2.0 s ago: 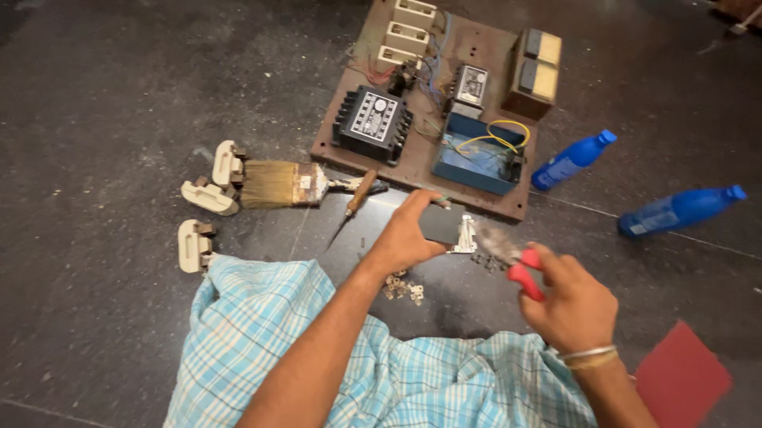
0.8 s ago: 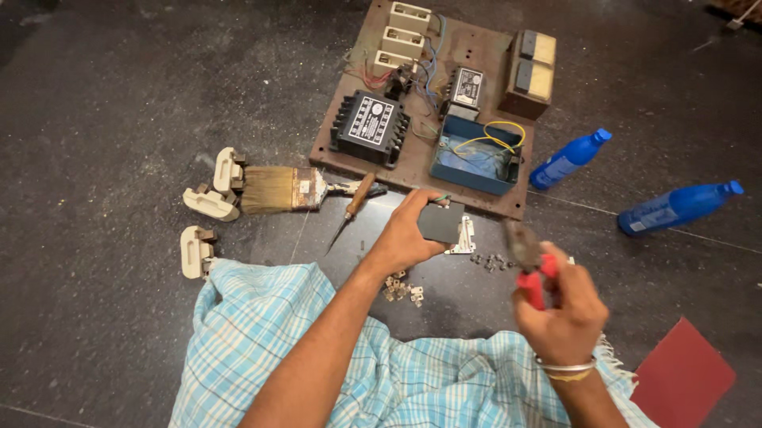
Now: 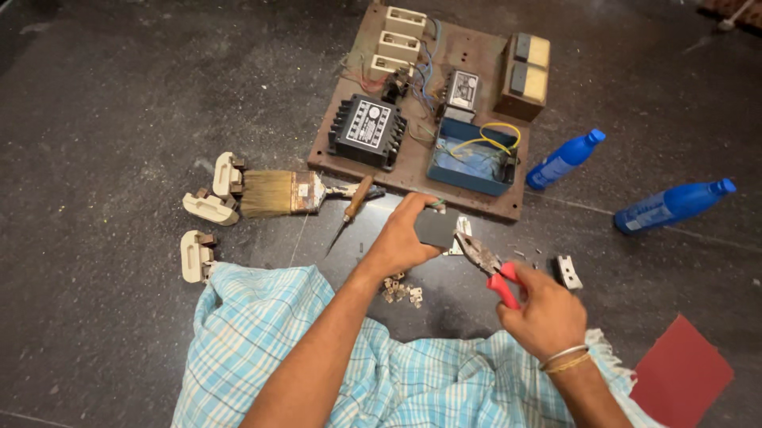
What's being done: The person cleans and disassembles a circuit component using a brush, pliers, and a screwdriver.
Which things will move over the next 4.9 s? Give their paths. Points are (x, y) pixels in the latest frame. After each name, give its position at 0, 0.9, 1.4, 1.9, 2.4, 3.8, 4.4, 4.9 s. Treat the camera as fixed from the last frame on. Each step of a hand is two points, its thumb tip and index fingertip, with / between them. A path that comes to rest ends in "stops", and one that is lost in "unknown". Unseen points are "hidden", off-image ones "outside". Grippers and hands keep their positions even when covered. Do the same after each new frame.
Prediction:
red-handled pliers: (498, 273) (531, 250) (495, 242) (560, 221) (503, 244) (497, 257) (490, 268) (457, 270)
black contactor housing: (436, 227) (432, 223) (428, 224) (411, 215) (417, 231) (434, 234) (417, 226) (411, 235)
coil with iron core: hidden (459, 231) (450, 233) (415, 204) (416, 211) (447, 235) (432, 224) (420, 231)
left hand: (445, 246)/(432, 201) (453, 256)/(441, 205) (438, 245)/(442, 207) (397, 203)/(414, 187) (381, 191)/(435, 201) (434, 198)/(446, 190) (409, 188)/(417, 189) (402, 196)/(405, 210)
right hand: (505, 304)/(511, 265) (492, 252)/(506, 251) (452, 246)/(476, 240) (510, 218)/(532, 228) (451, 259)/(485, 243) (454, 272)/(482, 253) (475, 286)/(482, 263) (449, 277)/(459, 254)

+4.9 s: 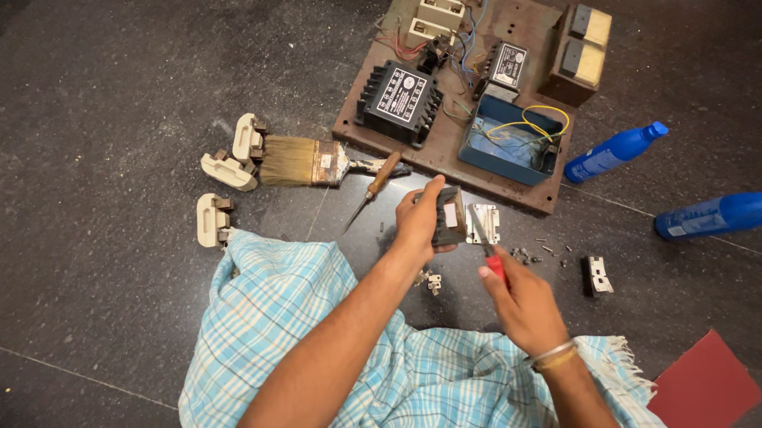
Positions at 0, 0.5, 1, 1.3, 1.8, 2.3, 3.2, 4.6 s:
red-handled pliers: (493, 262) (482, 259) (500, 261) (483, 263) (502, 257) (509, 277) (513, 259) (503, 254)
black contactor housing: (444, 219) (443, 217) (442, 214) (439, 222) (443, 217) (445, 214) (474, 218) (445, 222)
coil with iron core: (455, 215) (452, 215) (451, 215) (445, 218) (451, 214) (453, 217) (489, 229) hidden
left hand: (441, 176)/(440, 190) (441, 183)/(436, 191) (435, 184)/(432, 189) (440, 185)/(433, 189) (437, 182)/(436, 187) (441, 186)/(439, 185) (456, 206)/(470, 187) (444, 217)/(437, 201)
right hand: (485, 269)/(497, 244) (476, 264)/(485, 255) (494, 271)/(500, 252) (475, 269)/(483, 253) (497, 271)/(504, 251) (496, 281)/(514, 249) (477, 242)/(503, 228) (473, 252)/(485, 243)

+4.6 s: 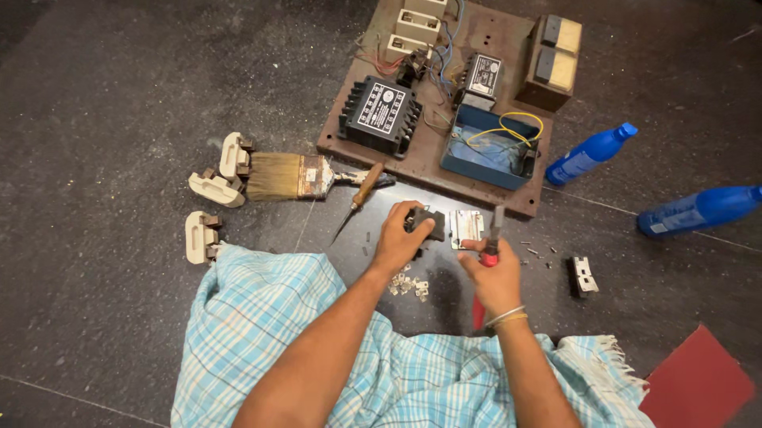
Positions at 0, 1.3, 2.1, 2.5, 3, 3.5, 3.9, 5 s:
red-handled pliers: (489, 256) (478, 259) (486, 260) (487, 253) (507, 220) (519, 195) (490, 191) (563, 243)
amber-handled screwdriver: (358, 200) (384, 137) (438, 187) (448, 198) (458, 201) (446, 195) (442, 195) (480, 213)
black contactor housing: (426, 226) (406, 219) stops
left hand: (430, 221)/(422, 206) (389, 159)/(390, 157) (438, 197)/(446, 188) (443, 210)/(450, 192) (452, 212)/(455, 189) (444, 209)/(446, 185) (439, 209)/(444, 187) (469, 234)/(485, 206)
right hand: (460, 255)/(471, 246) (458, 259)/(465, 254) (467, 260)/(474, 251) (471, 266)/(477, 241) (498, 247)/(512, 188) (496, 222)/(519, 163) (480, 224)/(490, 167) (546, 250)/(579, 231)

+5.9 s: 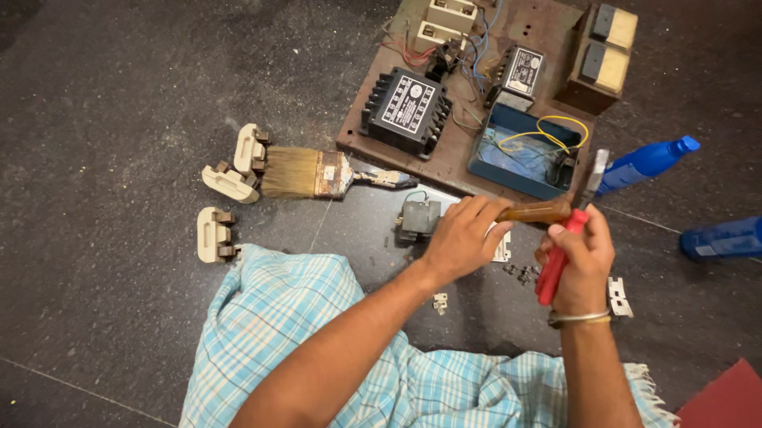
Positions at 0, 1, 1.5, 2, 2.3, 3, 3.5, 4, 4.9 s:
red-handled pliers: (575, 222) (584, 240) (649, 220) (625, 216) (625, 213) (499, 312) stops
amber-handled screwdriver: (506, 214) (501, 204) (498, 202) (495, 195) (492, 194) (493, 202) (485, 199) (455, 201) (587, 220)
black contactor housing: (418, 220) (409, 208) (404, 209) (401, 205) (401, 207) (403, 209) (424, 211) (422, 210) (442, 216)
left hand: (504, 222)/(503, 200) (466, 216)/(465, 210) (463, 213)/(461, 205) (460, 210)/(459, 204) (459, 209)/(457, 203) (459, 216)/(456, 209) (439, 240)/(431, 190) (434, 231)/(431, 192) (459, 235)/(451, 194)
right hand: (556, 226)/(569, 200) (581, 240)/(610, 216) (617, 226)/(626, 197) (648, 205)/(631, 207) (604, 222)/(606, 195) (544, 184)/(554, 161) (532, 159)/(528, 160) (465, 165)/(464, 163) (668, 206)/(677, 209)

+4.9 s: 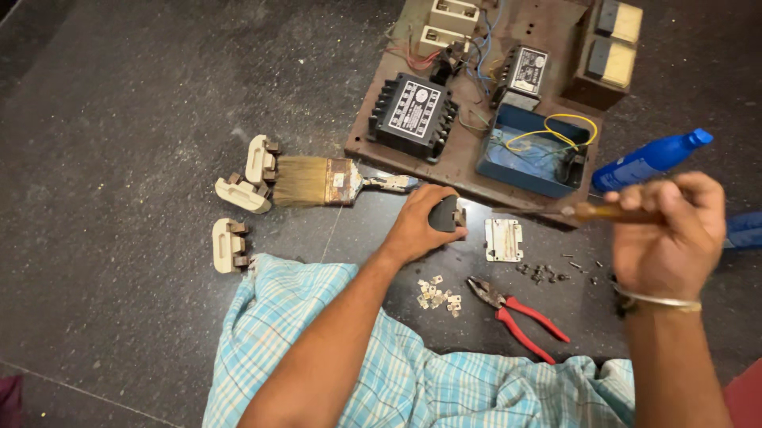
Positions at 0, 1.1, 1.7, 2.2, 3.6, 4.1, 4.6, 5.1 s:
amber-handled screwdriver: (586, 210) (631, 242) (615, 240) (595, 248) (509, 260) (510, 269) (511, 258) (461, 273)
black contactor housing: (444, 215) (477, 230) (487, 228) (491, 227) (497, 229) (486, 225) (490, 227) (493, 229)
coil with iron core: (460, 216) (486, 210) (493, 207) (501, 215) hidden (505, 222) (512, 222) (515, 225)
left hand: (462, 233)/(452, 193) (459, 196)/(484, 177) (471, 210)/(479, 181) (487, 222)/(483, 184) (514, 253)/(510, 207) (514, 245)/(495, 201) (519, 245)/(503, 206) (523, 246)/(506, 204)
right hand: (665, 193)/(673, 194) (735, 250)/(739, 258) (721, 256)/(727, 263) (710, 266)/(722, 274) (430, 303)/(427, 292) (440, 316)/(458, 325) (440, 311)/(457, 312) (386, 322)/(375, 301)

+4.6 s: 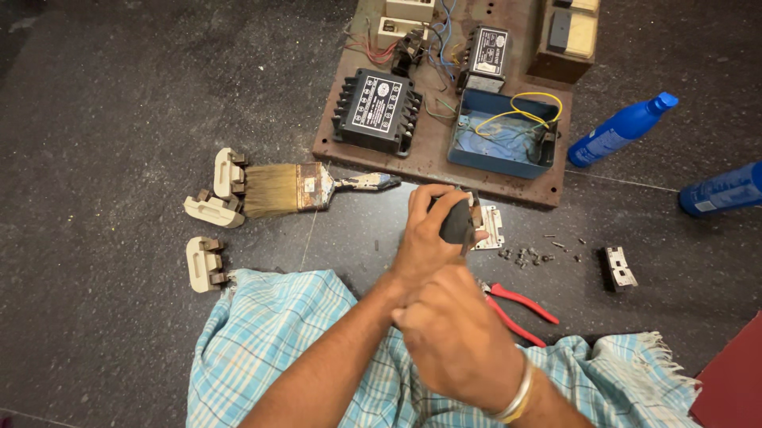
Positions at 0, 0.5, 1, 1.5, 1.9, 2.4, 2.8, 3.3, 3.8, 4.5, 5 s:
amber-handled screwdriver: (462, 254) (426, 272) (586, 222) (506, 241) (505, 244) (517, 266) (502, 273) (519, 249) (494, 280) (483, 278) (501, 273)
black contactor housing: (456, 221) (459, 222) (449, 217) (456, 230) (456, 230) (471, 223) (462, 219) (442, 211) (419, 191) (413, 182) (408, 163)
coil with iron core: (476, 214) (479, 216) (476, 221) (481, 232) (482, 231) (496, 223) (478, 227) (475, 223) (462, 230) (455, 239) (487, 218)
left hand: (486, 236)/(466, 199) (491, 237)/(468, 197) (475, 242)/(461, 194) (473, 269)/(475, 208) (472, 270)/(478, 207) (470, 216)/(455, 182) (467, 197)/(467, 201) (435, 184)/(439, 194) (394, 174)/(421, 168) (380, 165)/(424, 158) (367, 158)/(411, 153)
right hand: (398, 315)/(409, 316) (354, 330)/(340, 310) (538, 212)/(542, 192) (477, 244)/(481, 222) (477, 244)/(480, 224) (514, 204)/(512, 201) (494, 211)/(500, 213) (488, 228)/(504, 225) (463, 258)/(484, 255) (463, 261)/(473, 264) (482, 244)/(501, 250)

